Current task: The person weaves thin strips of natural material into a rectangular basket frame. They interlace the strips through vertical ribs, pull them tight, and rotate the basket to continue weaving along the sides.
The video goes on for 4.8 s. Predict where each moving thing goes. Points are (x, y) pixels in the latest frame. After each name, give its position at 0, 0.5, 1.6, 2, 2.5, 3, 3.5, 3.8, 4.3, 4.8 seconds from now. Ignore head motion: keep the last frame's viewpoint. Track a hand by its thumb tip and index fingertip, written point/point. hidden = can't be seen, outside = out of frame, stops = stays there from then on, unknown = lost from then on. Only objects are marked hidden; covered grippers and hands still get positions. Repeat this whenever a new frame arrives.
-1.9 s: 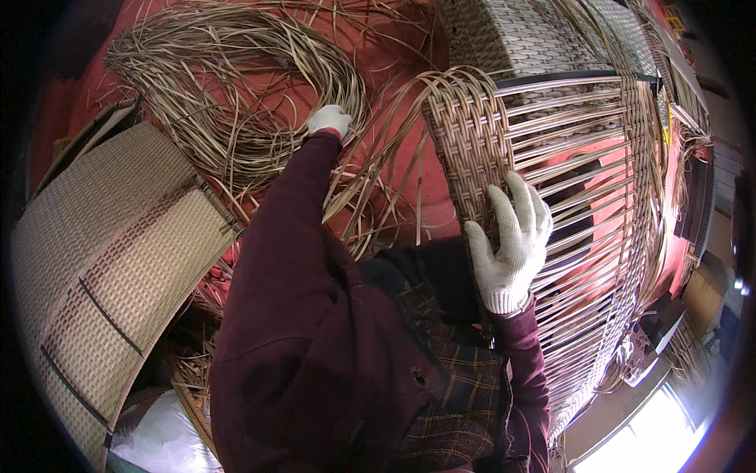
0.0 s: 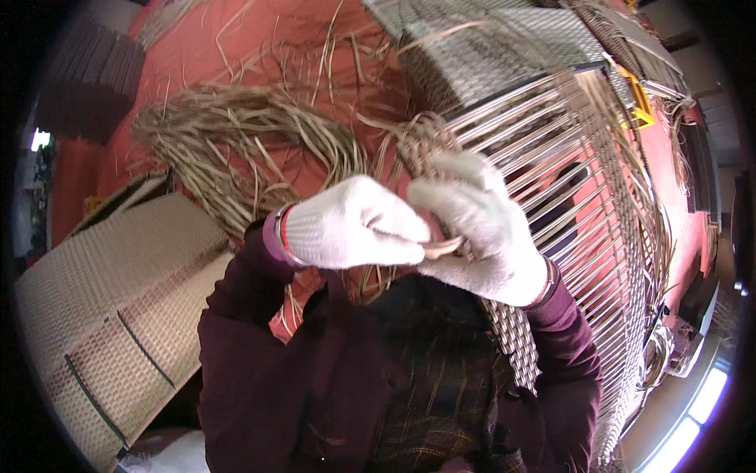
bunch of thin tan weaving strips: (439, 248) (531, 162) (640, 250) (608, 201) (607, 137) (520, 40) (512, 43) (515, 74) (500, 16) (497, 72)
left hand: (399, 261)/(405, 248) (327, 108)/(322, 113) (623, 268)/(615, 250) (502, 75)/(487, 82) (629, 289)/(628, 285) unknown
right hand: (443, 246)/(435, 189) (668, 254)/(671, 241) (625, 279)/(614, 263) (662, 352)/(660, 347) (631, 389)/(624, 391) (666, 81)/(662, 64) (522, 103)/(505, 103) (598, 179)/(583, 192) (548, 120)/(532, 129) (524, 149)/(509, 152)

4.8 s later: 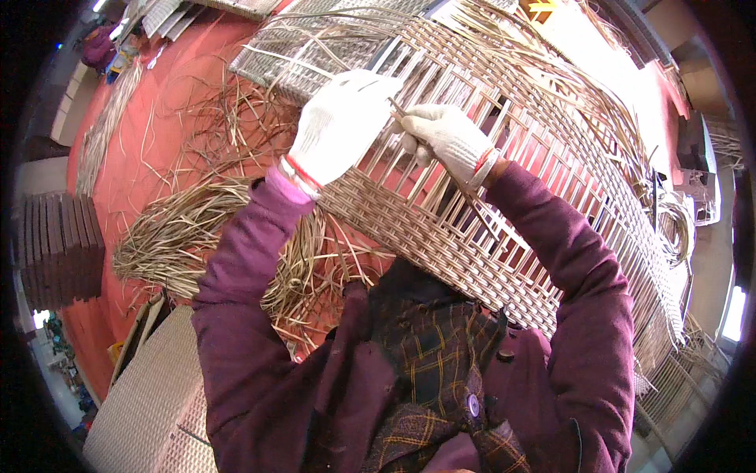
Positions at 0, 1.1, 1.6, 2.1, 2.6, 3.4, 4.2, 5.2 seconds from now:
bunch of thin tan weaving strips: (337, 73) (355, 96) (340, 87) (358, 81) (356, 79) (346, 86) (316, 115) (317, 112)
left hand: (376, 110)/(388, 93) (414, 150)/(419, 140) (393, 133)/(397, 125) (390, 137)/(405, 129) (394, 132)/(409, 123) (412, 151)/(416, 135) (300, 109)/(304, 104) (307, 113)/(307, 116)
right hand: (405, 120)/(395, 131) (448, 157)/(440, 164) (470, 151)/(453, 170) (465, 156)/(455, 177) (459, 167)/(451, 178) (436, 168)/(430, 172) (401, 157)/(391, 155) (344, 102)/(349, 91)

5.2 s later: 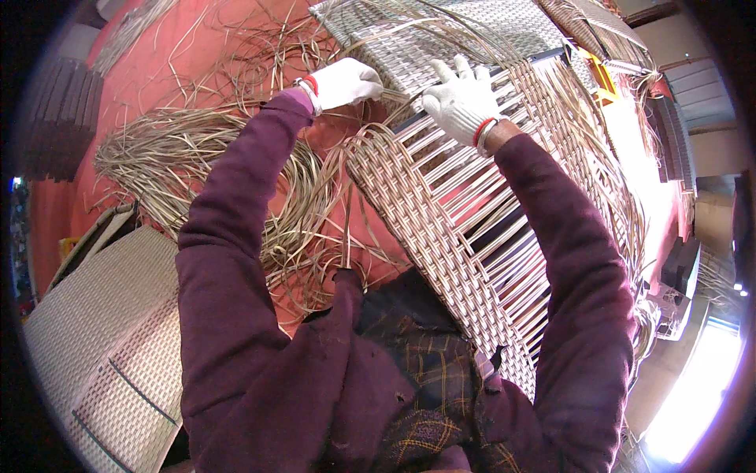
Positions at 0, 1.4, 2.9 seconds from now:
bunch of thin tan weaving strips: (390, 95) (440, 109) (448, 93)
left hand: (382, 91)/(376, 93) (444, 120)/(454, 113) (442, 98)/(447, 90)
right hand: (426, 99)/(430, 91) (455, 114)/(451, 127) (451, 105)/(443, 120)

